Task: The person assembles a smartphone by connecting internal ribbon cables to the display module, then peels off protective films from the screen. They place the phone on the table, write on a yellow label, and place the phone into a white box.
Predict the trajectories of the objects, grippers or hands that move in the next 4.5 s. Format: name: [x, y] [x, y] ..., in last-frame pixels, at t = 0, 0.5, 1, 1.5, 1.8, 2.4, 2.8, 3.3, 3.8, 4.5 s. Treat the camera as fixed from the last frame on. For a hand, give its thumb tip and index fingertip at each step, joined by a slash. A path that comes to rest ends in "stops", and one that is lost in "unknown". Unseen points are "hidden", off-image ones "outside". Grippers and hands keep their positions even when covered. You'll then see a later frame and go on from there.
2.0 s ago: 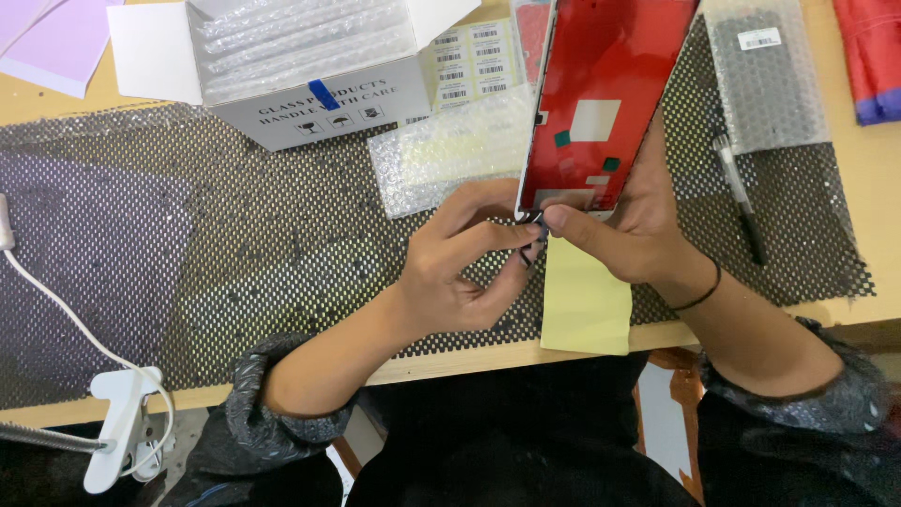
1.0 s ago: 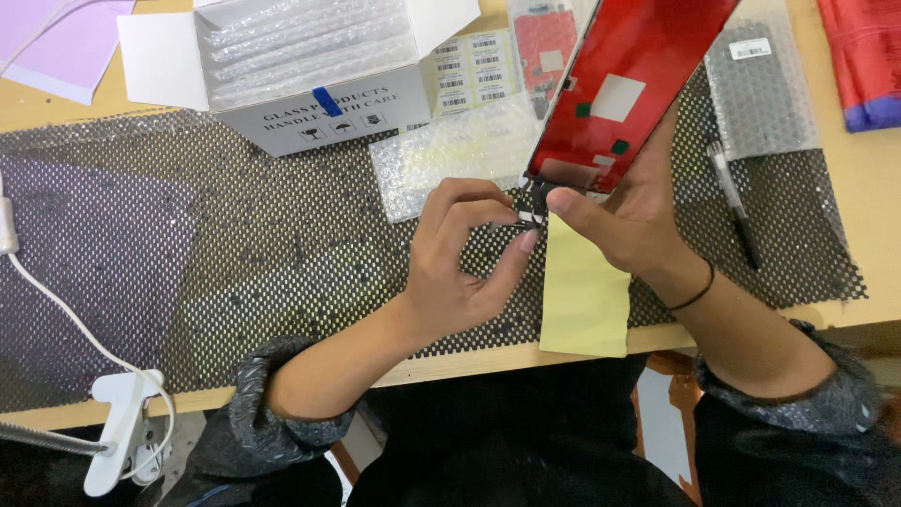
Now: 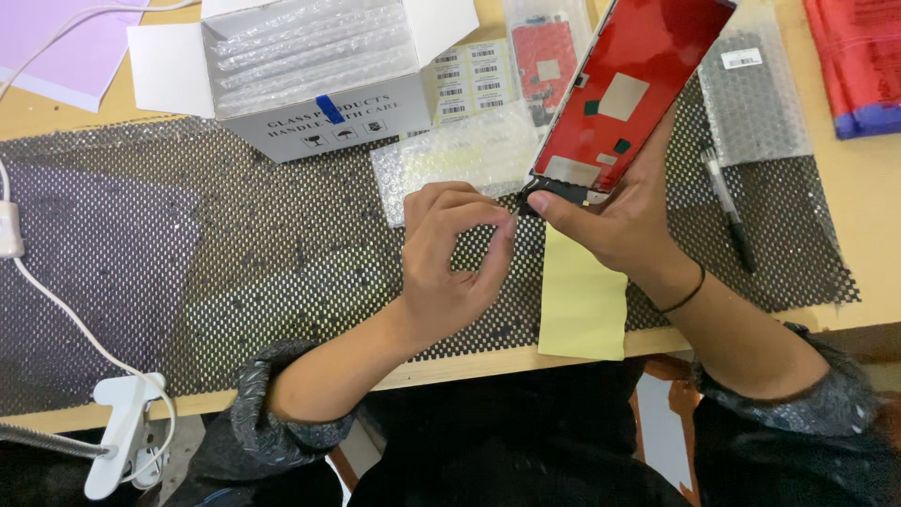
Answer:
left hand: [510, 218]/[502, 218] [510, 225]/[492, 195] [518, 223]/[506, 240] [490, 198]/[531, 223] [513, 214]/[510, 224] [518, 224]/[505, 219] [519, 223]/[508, 218] [518, 222]/[510, 217] [524, 229]/[509, 218] [526, 233]/[516, 221]
right hand: [536, 195]/[641, 72] [541, 196]/[646, 77] [542, 194]/[653, 79] [539, 193]/[652, 80] [542, 193]/[661, 78] [543, 195]/[653, 82] [543, 195]/[660, 85] [545, 195]/[666, 85] [543, 198]/[660, 87] [538, 200]/[656, 88]

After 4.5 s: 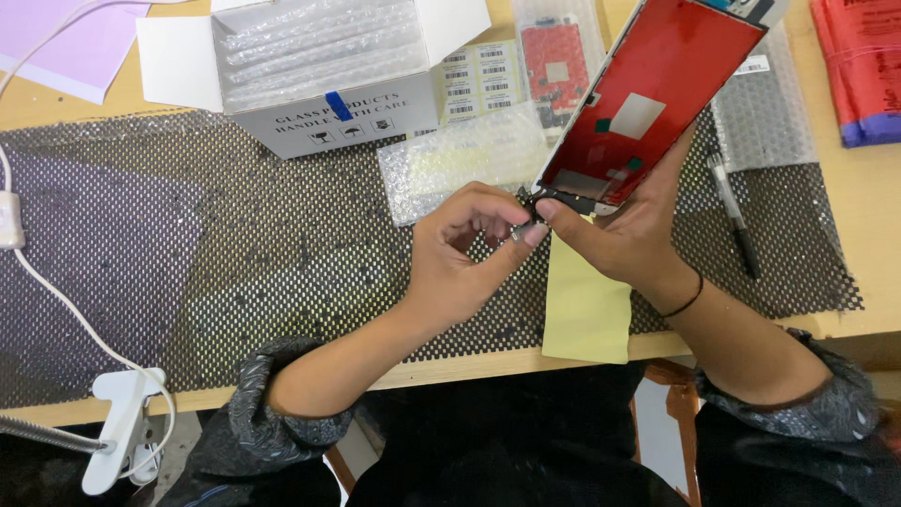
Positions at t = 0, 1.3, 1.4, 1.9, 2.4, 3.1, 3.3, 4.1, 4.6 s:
white phone display with red backing: [650, 96] [651, 94] [650, 94] [637, 86] [632, 88] stops
left hand: [536, 235]/[527, 222] [522, 219]/[506, 205] [521, 217]/[499, 202] [517, 215]/[500, 193] [516, 215]/[493, 199] [513, 215]/[488, 194] [514, 217]/[488, 201] [515, 221]/[485, 200] [521, 217]/[497, 204]
right hand: [547, 202]/[668, 93] [546, 199]/[668, 88] [546, 199]/[661, 92] [549, 188]/[657, 75] [544, 192]/[638, 82] [543, 193]/[645, 83] [548, 193]/[656, 85] stops

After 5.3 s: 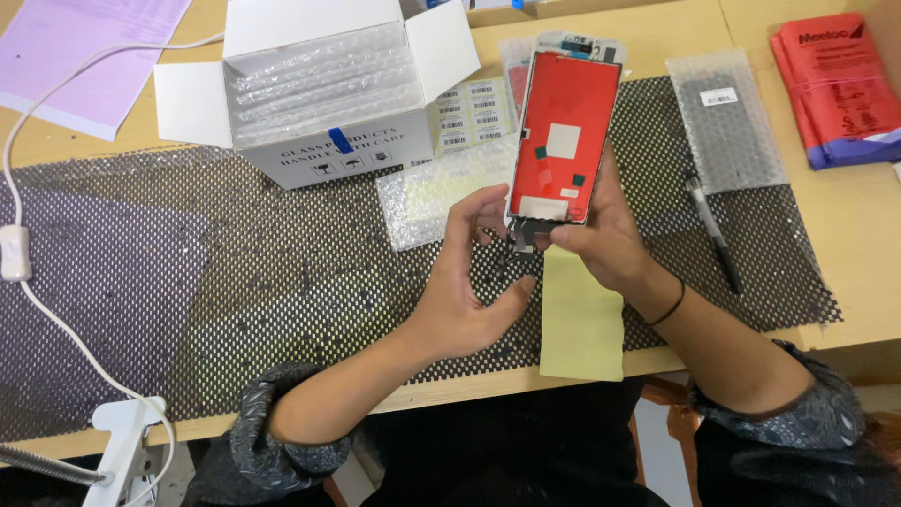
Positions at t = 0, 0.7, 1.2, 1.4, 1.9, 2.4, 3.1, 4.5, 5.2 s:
white phone display with red backing: [565, 134] [539, 157] [561, 161] [561, 168] [563, 170] [569, 170] [568, 180] [548, 177] [528, 173]
left hand: [529, 280]/[501, 188] [508, 238]/[495, 242] [526, 251]/[503, 223] [502, 223]/[498, 228] [504, 228]/[503, 224] [504, 237]/[514, 222] [508, 238]/[523, 212] [502, 226]/[507, 217] [483, 225]/[481, 216]
right hand: [549, 235]/[570, 126] [523, 242]/[526, 170] [531, 224]/[554, 163] [525, 236]/[551, 168] [533, 227]/[555, 176] [526, 228]/[557, 166] [535, 236]/[564, 171] [532, 234]/[539, 166] [532, 193]/[537, 166]

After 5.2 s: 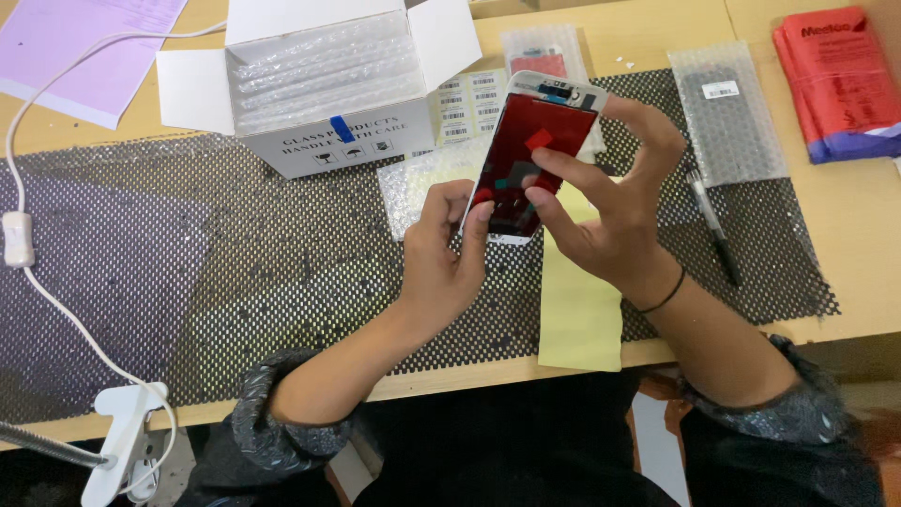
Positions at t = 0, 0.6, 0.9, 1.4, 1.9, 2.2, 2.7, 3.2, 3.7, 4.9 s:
left hand: [484, 210]/[483, 201] [493, 215]/[495, 196] stops
right hand: [533, 178]/[539, 151] [512, 195]/[513, 187] [517, 186]/[505, 172] [509, 198]/[520, 197] [515, 198]/[517, 194] [514, 196]/[518, 196] [514, 199]/[519, 201] [510, 219]/[523, 210] [517, 234]/[525, 228] [512, 233]/[526, 223]

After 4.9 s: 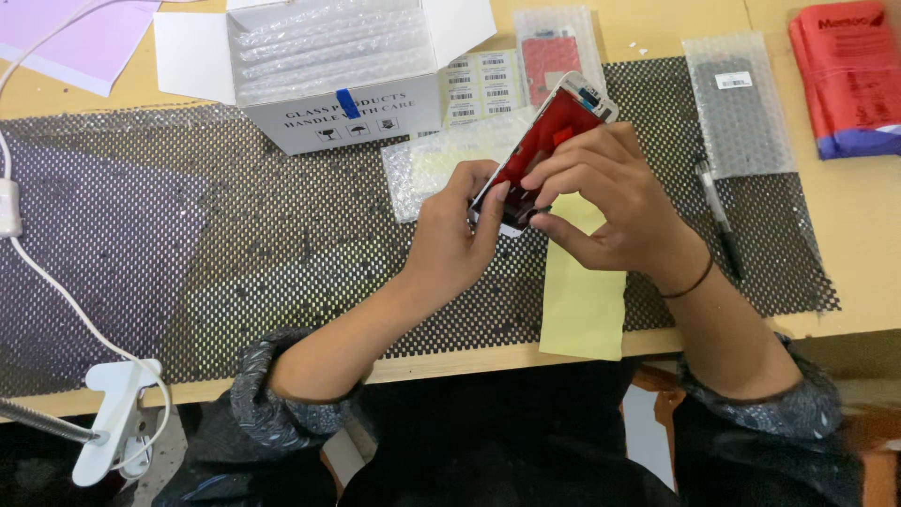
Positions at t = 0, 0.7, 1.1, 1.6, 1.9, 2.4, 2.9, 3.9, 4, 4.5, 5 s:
white phone display with red backing: [542, 152] [545, 161] [553, 151] [551, 152] [554, 154] [544, 142] [514, 112] [555, 141] [563, 149] [563, 170] [561, 172]
left hand: [503, 190]/[507, 178] [508, 199]/[513, 190] [505, 194]/[509, 179] [505, 188]/[512, 179] [506, 190]/[515, 180] [519, 198]/[505, 173] [511, 199]/[472, 154] [513, 199]/[513, 158] [507, 199]/[522, 157] [499, 181]/[552, 215] [544, 252]/[550, 202]
right hand: [521, 215]/[536, 207] [521, 197]/[533, 195] [519, 185]/[652, 61] [509, 212]/[514, 158] [510, 220]/[519, 154] [543, 212]/[546, 111] [529, 189]/[538, 150] [652, 143]/[631, 59] [638, 147]/[658, 48] [624, 125]/[619, 101] [609, 117]/[618, 105]

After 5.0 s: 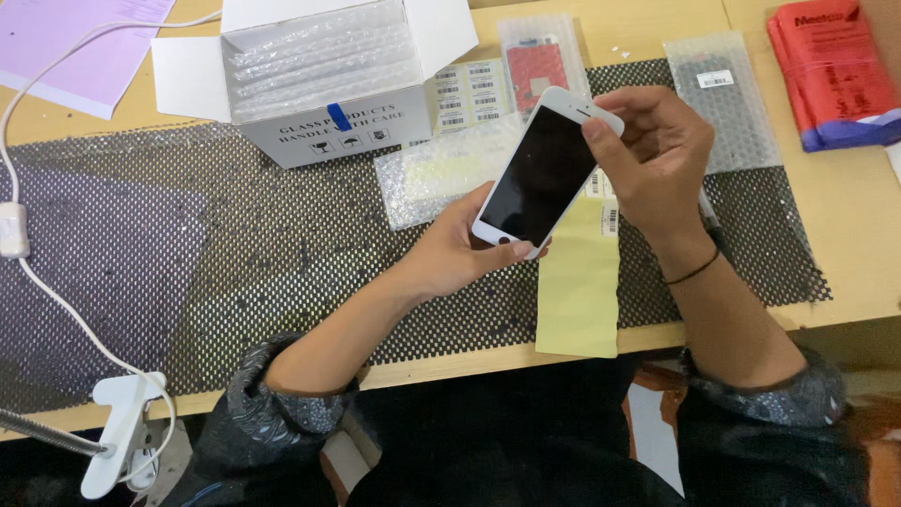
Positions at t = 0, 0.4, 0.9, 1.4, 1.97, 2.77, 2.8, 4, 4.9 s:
white phone display with red backing: [546, 173] [545, 171] [545, 172] [541, 179] [503, 143] [495, 127] [496, 127] [508, 131] [505, 131]
clear protective film: hidden hidden [545, 172] [545, 177] [517, 182] [575, 189] [576, 189] [569, 196] [564, 195]
left hand: [532, 251]/[538, 203] [532, 242]/[529, 200] [538, 247]/[534, 195] [534, 244]/[527, 211] [517, 218]/[487, 172] [514, 225]/[473, 162] [514, 226]/[474, 162] [515, 231]/[478, 166] [510, 226]/[480, 172]
right hand: [590, 119]/[598, 107] [604, 114]/[603, 102] [600, 115]/[597, 96] [602, 114]/[594, 119] [531, 224]/[543, 223] [659, 147]/[658, 150] [661, 144]/[663, 147] [649, 130]/[644, 136] [638, 140]/[634, 142]

